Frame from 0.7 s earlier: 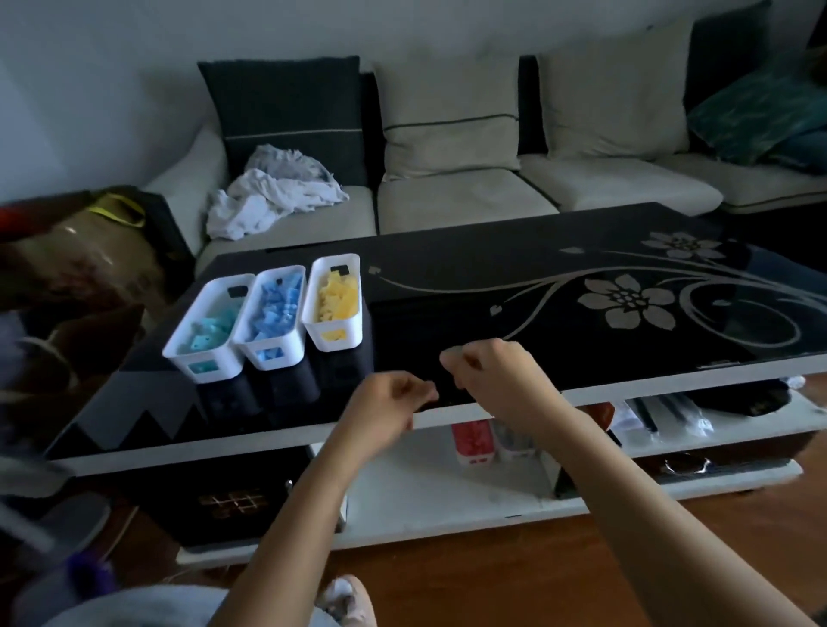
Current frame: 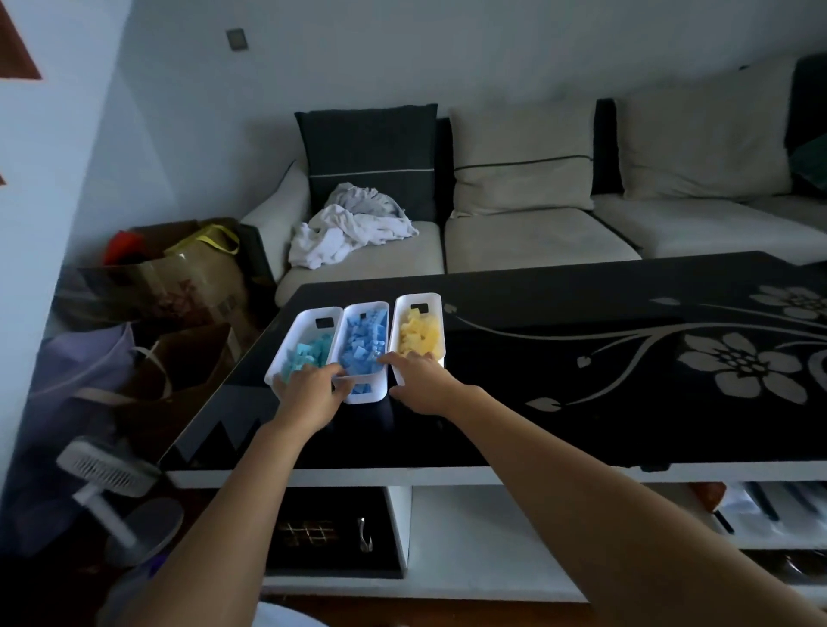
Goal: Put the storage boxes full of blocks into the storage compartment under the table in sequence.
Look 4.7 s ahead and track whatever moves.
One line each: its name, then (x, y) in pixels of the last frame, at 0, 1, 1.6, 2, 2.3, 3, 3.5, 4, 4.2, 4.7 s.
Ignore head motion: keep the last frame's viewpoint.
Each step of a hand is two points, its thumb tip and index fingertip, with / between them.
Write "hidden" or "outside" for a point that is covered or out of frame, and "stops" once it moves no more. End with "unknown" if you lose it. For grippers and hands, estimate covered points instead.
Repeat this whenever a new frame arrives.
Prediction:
white box of teal blocks: (306, 349) (425, 374) (413, 395) (421, 496) outside (479, 554) (458, 539) (456, 523) (453, 519) (455, 511)
white box of blue blocks: (362, 350) (482, 369) stops
white box of yellow blocks: (417, 334) (547, 369) (562, 386) (709, 481) (795, 619) (557, 557) (508, 541) (505, 524) (501, 518) (501, 510)
left hand: (352, 377)/(348, 381) (411, 359)/(391, 343) (383, 414)/(403, 414) (387, 532)/(398, 497) (442, 586)/(446, 592) (467, 581)/(471, 578) (447, 588)/(448, 572) (450, 555)/(446, 563) (444, 540)/(439, 546) (447, 522)/(441, 524)
right hand: (391, 388)/(381, 356) (534, 368)/(528, 358) (610, 392)/(600, 402) (776, 449)/(768, 459) outside/(818, 547) (604, 557)/(595, 542) (538, 542)/(529, 551) (500, 557)/(499, 554) (492, 538)/(490, 536) (489, 534)/(486, 525)

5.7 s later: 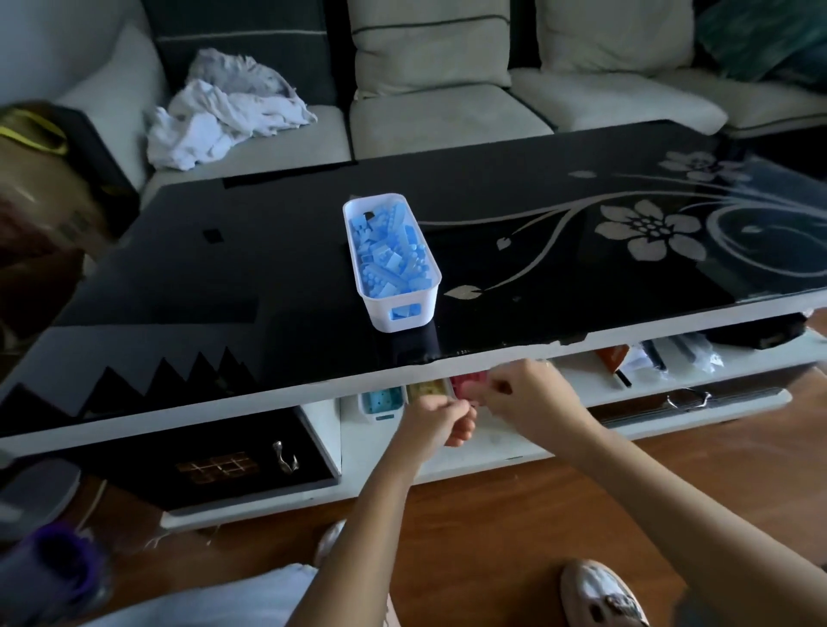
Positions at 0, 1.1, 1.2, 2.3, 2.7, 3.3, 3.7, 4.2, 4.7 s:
white box of blue blocks: (392, 261) (475, 322) (489, 341) (507, 459) (474, 445) (470, 418) stops
left hand: (465, 405)/(473, 421) (385, 339)/(416, 330) (388, 346)/(425, 338) (433, 452)/(445, 446) (422, 465)/(422, 451) (421, 444)/(421, 431) (396, 419)/(398, 408) (396, 413)/(398, 403) (412, 425)/(418, 417)
right hand: (465, 386)/(495, 413) (572, 263)/(557, 268) (584, 301)/(578, 308) (586, 457)/(591, 459) (548, 433)/(540, 433) (533, 432)/(535, 424) (524, 431)/(525, 429) (525, 429)/(526, 424) (515, 422)/(516, 421)

